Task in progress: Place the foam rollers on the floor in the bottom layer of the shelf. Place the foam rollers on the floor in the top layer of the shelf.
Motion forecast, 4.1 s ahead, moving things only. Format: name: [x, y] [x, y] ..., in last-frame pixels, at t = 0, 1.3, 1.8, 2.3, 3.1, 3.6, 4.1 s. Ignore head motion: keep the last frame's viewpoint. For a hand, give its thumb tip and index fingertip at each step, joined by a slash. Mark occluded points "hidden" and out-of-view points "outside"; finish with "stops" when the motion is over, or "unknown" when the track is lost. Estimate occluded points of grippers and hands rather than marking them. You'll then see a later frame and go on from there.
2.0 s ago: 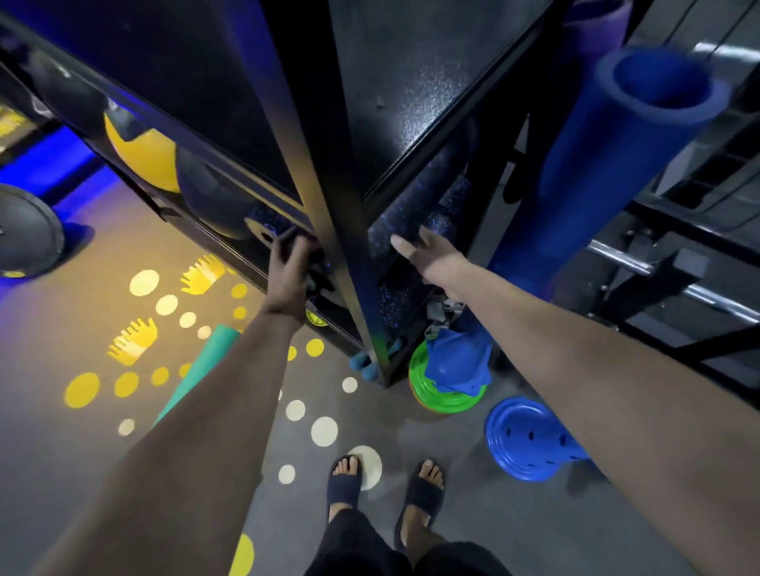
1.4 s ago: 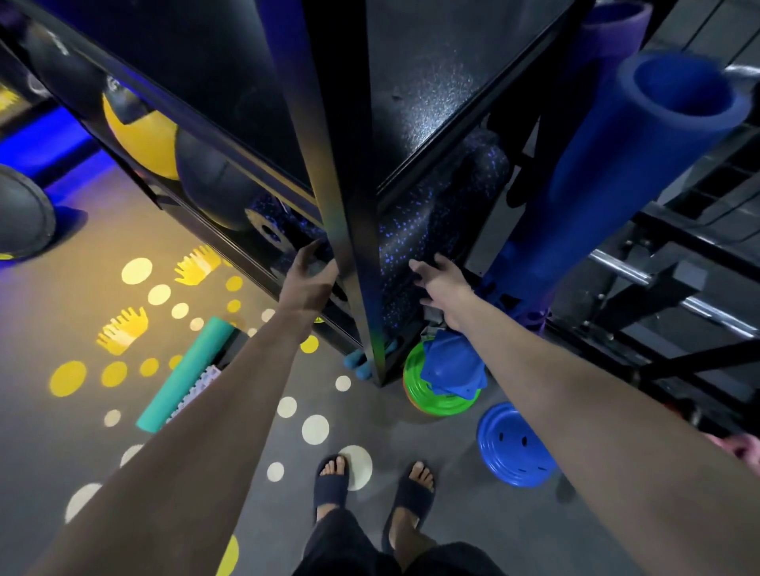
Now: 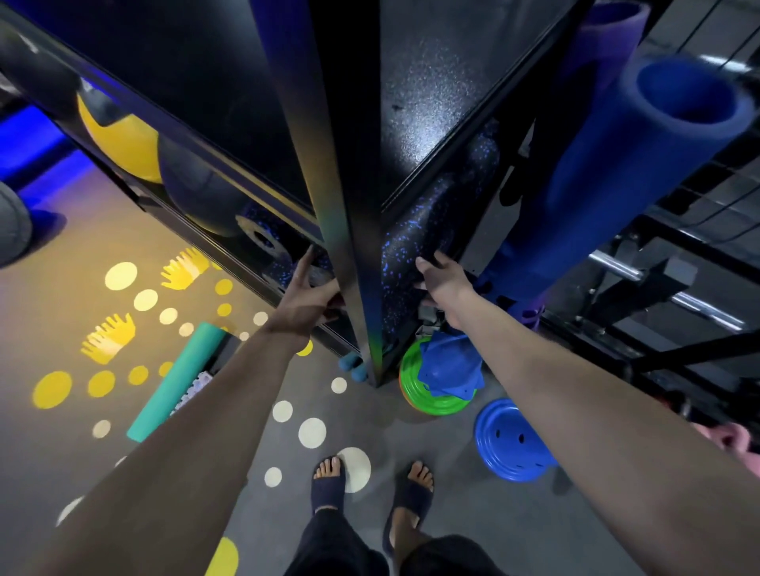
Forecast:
purple knobbly foam roller: [194, 391] [194, 391] [194, 391] [181, 429] outside outside outside
small light blue textured foam roller: hidden [183, 522] [183, 522] [205, 467] outside outside outside
left hand: [341, 290]/[326, 260] outside/[9, 557] [158, 500]/[143, 483] [163, 472]/[140, 441] outside outside outside
right hand: [419, 260]/[437, 253] [97, 501]/[103, 513] [203, 507]/[193, 483] [224, 474]/[233, 442] outside outside outside

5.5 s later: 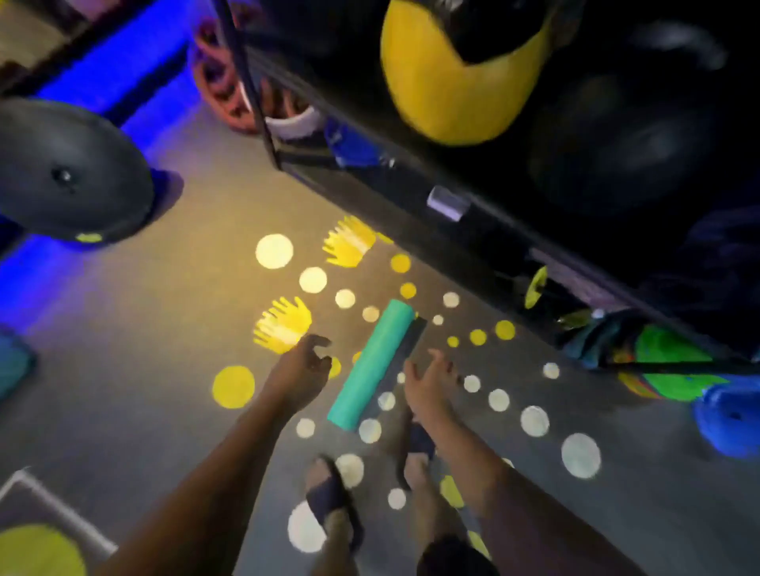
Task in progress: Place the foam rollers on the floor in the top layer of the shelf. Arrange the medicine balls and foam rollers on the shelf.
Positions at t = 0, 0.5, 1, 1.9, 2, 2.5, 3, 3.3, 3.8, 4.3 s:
smooth green foam roller: [372, 363] [376, 358] [363, 293] outside outside outside outside outside outside hidden
black Mountsea 3KG medicine ball: [315, 24] [315, 24] [315, 24] [315, 24] [315, 24] [315, 24] [315, 24] [315, 24] [315, 24] outside
left hand: [325, 363]/[329, 348] [296, 403]/[287, 388] [277, 316]/[281, 290] unknown
right hand: [404, 366]/[428, 355] [340, 383]/[377, 384] [332, 335]/[381, 294] outside outside unknown

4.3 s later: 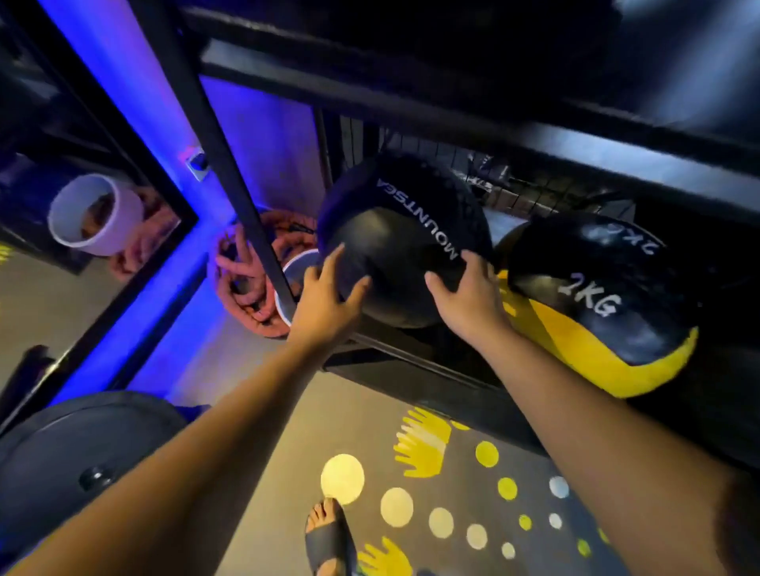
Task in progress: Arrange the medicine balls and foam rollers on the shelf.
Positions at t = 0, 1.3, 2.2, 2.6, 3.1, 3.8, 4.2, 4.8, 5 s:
black Mountsea 3KG medicine ball: [404, 241] [392, 233] [388, 234] [400, 226] [392, 236] [386, 248] [379, 228] [376, 246] [376, 246]
yellow and black 2KG medicine ball: [600, 303] [600, 303] [600, 303] [600, 303] [600, 303] [600, 303] [600, 303] [600, 303] [582, 306]
left hand: [369, 280]/[342, 246] [383, 196]/[349, 177] [353, 210]/[338, 204] [367, 263]/[334, 224] [356, 276]/[331, 218] [360, 275]/[322, 253] [359, 254]/[334, 205] [364, 289]/[354, 244] [425, 310]/[420, 265]
right hand: [432, 268]/[466, 247] [453, 189]/[457, 213] [452, 192]/[458, 208] [477, 238]/[491, 230] [464, 258]/[478, 246] [426, 259]/[465, 257] [400, 245]/[452, 231] [444, 281]/[469, 273] [575, 294]/[585, 290]

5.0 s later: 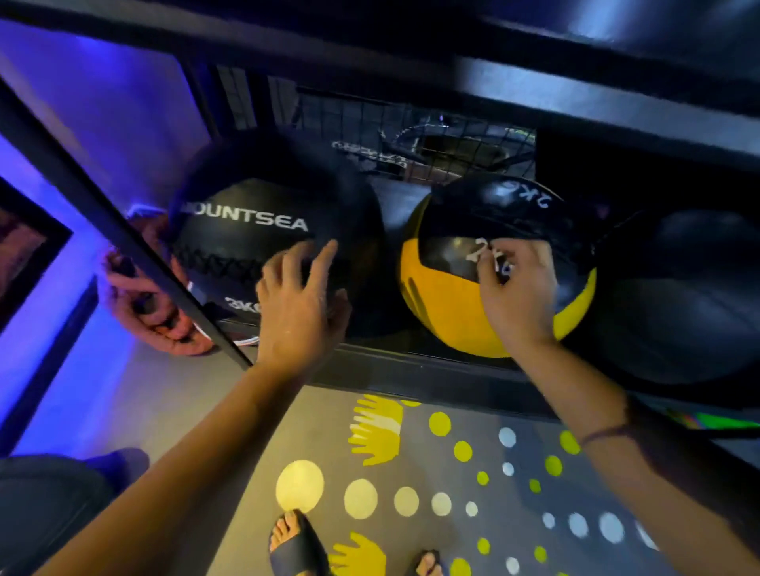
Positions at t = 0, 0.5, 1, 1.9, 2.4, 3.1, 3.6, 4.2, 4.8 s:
black Mountsea 3KG medicine ball: [275, 238] [304, 221] [292, 229] [292, 229] [291, 243] [373, 257] stops
yellow and black 2KG medicine ball: [499, 264] [483, 281] [474, 286] [473, 272] [475, 269] [487, 264] stops
plain black medicine ball: [683, 297] [683, 297] [683, 297] [683, 297] [683, 297] [652, 289] [633, 285] [600, 293] [602, 292]
left hand: [339, 294]/[326, 244] [371, 271]/[353, 218] [458, 205]/[437, 216] [445, 294]/[409, 243] [390, 306]/[371, 260] [648, 344]/[635, 305] [758, 333]/[745, 288] [748, 368]/[733, 310] outside/[703, 281]
right hand: [487, 251]/[497, 246] [488, 319]/[534, 256] [526, 291]/[557, 292] [510, 329]/[568, 282] [529, 328]/[582, 277] outside outside outside outside

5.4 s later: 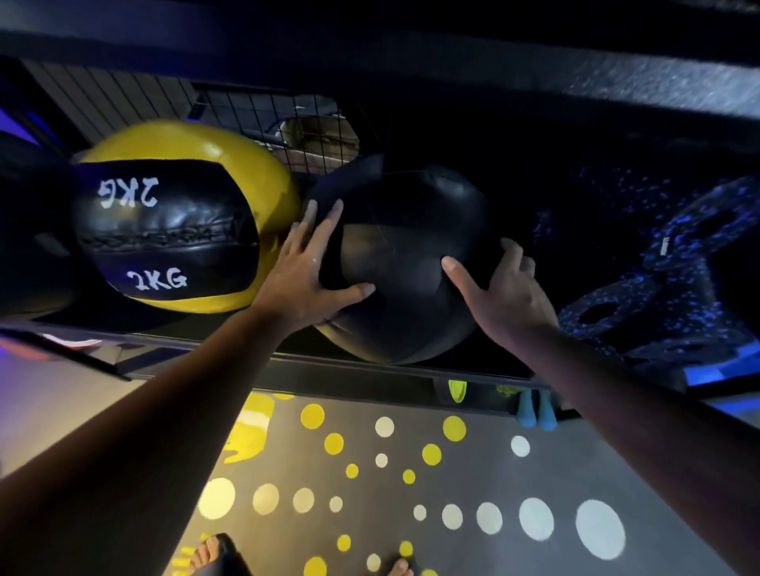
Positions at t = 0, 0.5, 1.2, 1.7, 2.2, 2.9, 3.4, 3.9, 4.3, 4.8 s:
yellow and black 2KG medicine ball: [186, 216] [186, 216] [186, 216] [176, 181] [162, 209] [145, 228] [159, 252] [274, 296] stops
plain black medicine ball: [398, 261] [396, 258] [373, 254] [374, 255] [380, 254] [398, 262] [392, 271] [383, 266] stops
black blue-speckled foam roller: [594, 303] [594, 303] [594, 303] [594, 303] [594, 303] [594, 303] [594, 303] [630, 319] [585, 317] [551, 316]
black blue-speckled foam roller: [683, 333] [683, 333] [683, 333] [683, 333] [683, 333] [683, 333] [683, 333] [683, 333] [617, 373] [610, 357]
left hand: [369, 287]/[334, 199] [361, 309]/[296, 250] [283, 277]/[280, 217] [242, 216]/[217, 150] [205, 307]/[198, 235] [217, 265]/[197, 202] [235, 339]/[213, 268] [650, 336]/[636, 291] [567, 312]/[610, 271] [544, 333]/[584, 309]
right hand: [447, 259]/[501, 244] [404, 247]/[491, 231] [387, 290]/[400, 229] [322, 320]/[367, 221] [331, 315]/[387, 215] [357, 332]/[421, 240] [367, 347]/[431, 252] [706, 408]/[708, 398] [636, 396]/[640, 397] [622, 352]/[613, 362]

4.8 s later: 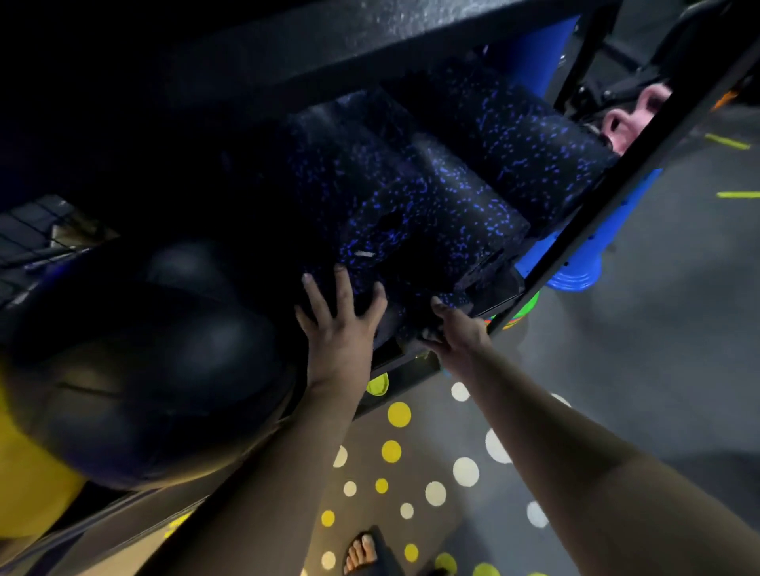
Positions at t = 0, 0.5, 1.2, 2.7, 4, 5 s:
black blue-speckled foam roller: [344, 190] [344, 190] [329, 226] [321, 235] stops
black blue-speckled foam roller: [449, 200] [449, 200] [449, 200] [438, 186] [419, 204] [399, 163]
black blue-speckled foam roller: [522, 137] [522, 137] [522, 137] [522, 137] [520, 114] [487, 127]
black blue-speckled foam roller: [344, 311] [360, 336] [374, 373] [374, 373] hidden hidden
black blue-speckled foam roller: [418, 315] [426, 326] [440, 325] [440, 325] [440, 325] hidden
left hand: [349, 329]/[369, 287] [355, 370]/[385, 322] [319, 358]/[272, 289] [384, 351]/[367, 275] [465, 283]/[440, 213] [531, 226]/[520, 149]
right hand: [432, 300]/[436, 310] [452, 308]/[484, 314] [390, 307]/[388, 218] [520, 286]/[503, 202] [539, 187]/[573, 82] [529, 283]/[524, 289]

